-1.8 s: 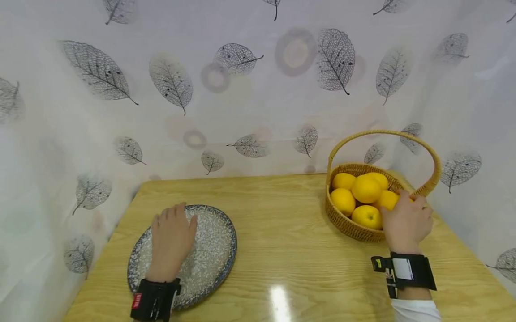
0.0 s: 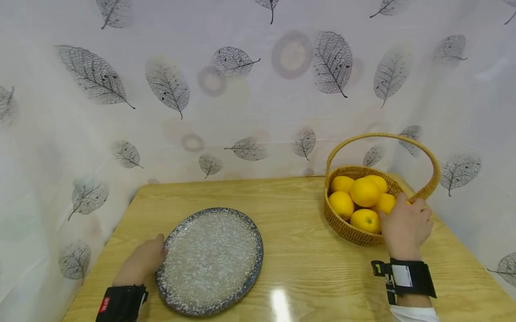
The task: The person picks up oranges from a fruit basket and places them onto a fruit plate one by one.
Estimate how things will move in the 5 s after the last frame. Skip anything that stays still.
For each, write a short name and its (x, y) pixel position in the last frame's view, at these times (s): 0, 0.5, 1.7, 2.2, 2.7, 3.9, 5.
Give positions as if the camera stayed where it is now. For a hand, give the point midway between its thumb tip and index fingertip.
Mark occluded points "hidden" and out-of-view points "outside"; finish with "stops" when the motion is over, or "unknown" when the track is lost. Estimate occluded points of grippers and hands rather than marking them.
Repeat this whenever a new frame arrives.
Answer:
speckled gray plate: (210, 261) (239, 263) (280, 258) stops
yellow-orange citrus fruit: (397, 211) (397, 212) (396, 211) (391, 207) (392, 204) (281, 202) (268, 210)
left hand: (164, 245) (193, 242) (235, 232) stops
right hand: (392, 206) (391, 205) (391, 205) (389, 204) (389, 199) (278, 200) (265, 206)

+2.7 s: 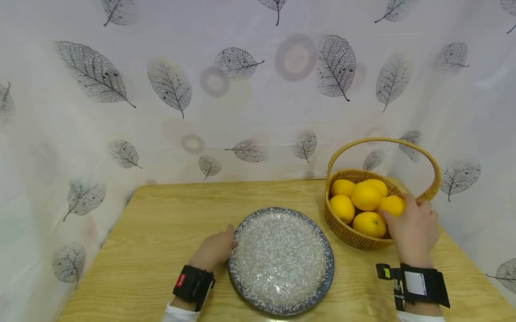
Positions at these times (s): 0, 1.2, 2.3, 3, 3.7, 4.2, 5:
yellow-orange citrus fruit: (394, 208) (283, 204) (269, 212) stops
right hand: (391, 203) (279, 202) (266, 209) (268, 208) (308, 195) (368, 197) (365, 195)

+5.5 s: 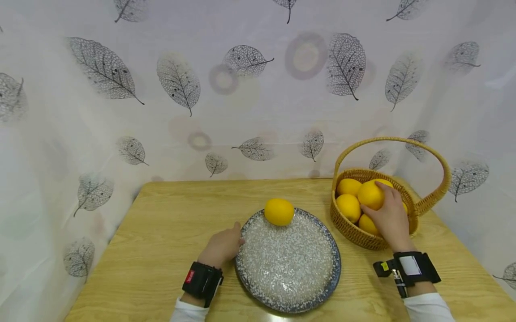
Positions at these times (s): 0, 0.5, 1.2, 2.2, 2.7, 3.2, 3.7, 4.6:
yellow-orange citrus fruit: (372, 196) (373, 196) (368, 193) (337, 195) (323, 203) (311, 215) (308, 220) (308, 219)
right hand: (371, 194) (371, 195) (367, 192) (336, 197) (321, 206) (309, 218) (305, 222) (304, 221)

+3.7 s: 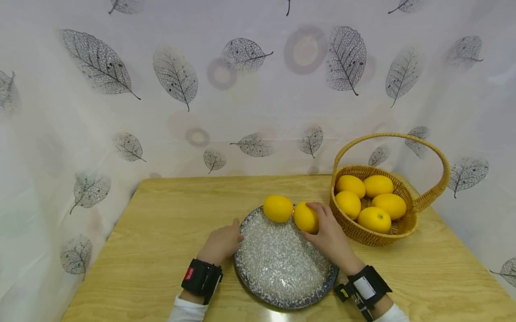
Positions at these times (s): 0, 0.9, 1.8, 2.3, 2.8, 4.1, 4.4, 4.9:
right hand: (304, 219) (303, 217) (304, 217) (304, 217) (306, 215) (365, 193) (372, 200) (368, 212)

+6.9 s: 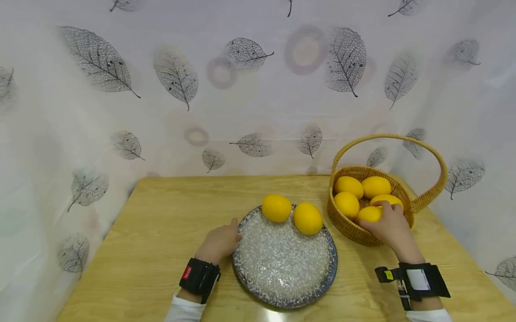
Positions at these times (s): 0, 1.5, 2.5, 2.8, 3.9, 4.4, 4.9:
yellow-orange citrus fruit: (373, 217) (294, 199) (254, 224) (256, 224) (259, 227) stops
right hand: (367, 213) (290, 199) (249, 222) (251, 224) (254, 226) (255, 224) (259, 219)

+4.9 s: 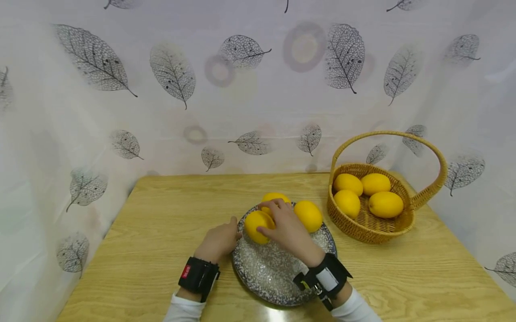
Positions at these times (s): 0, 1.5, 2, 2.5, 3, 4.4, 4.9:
right hand: (257, 217) (348, 178) (376, 188) (379, 198) (378, 199) stops

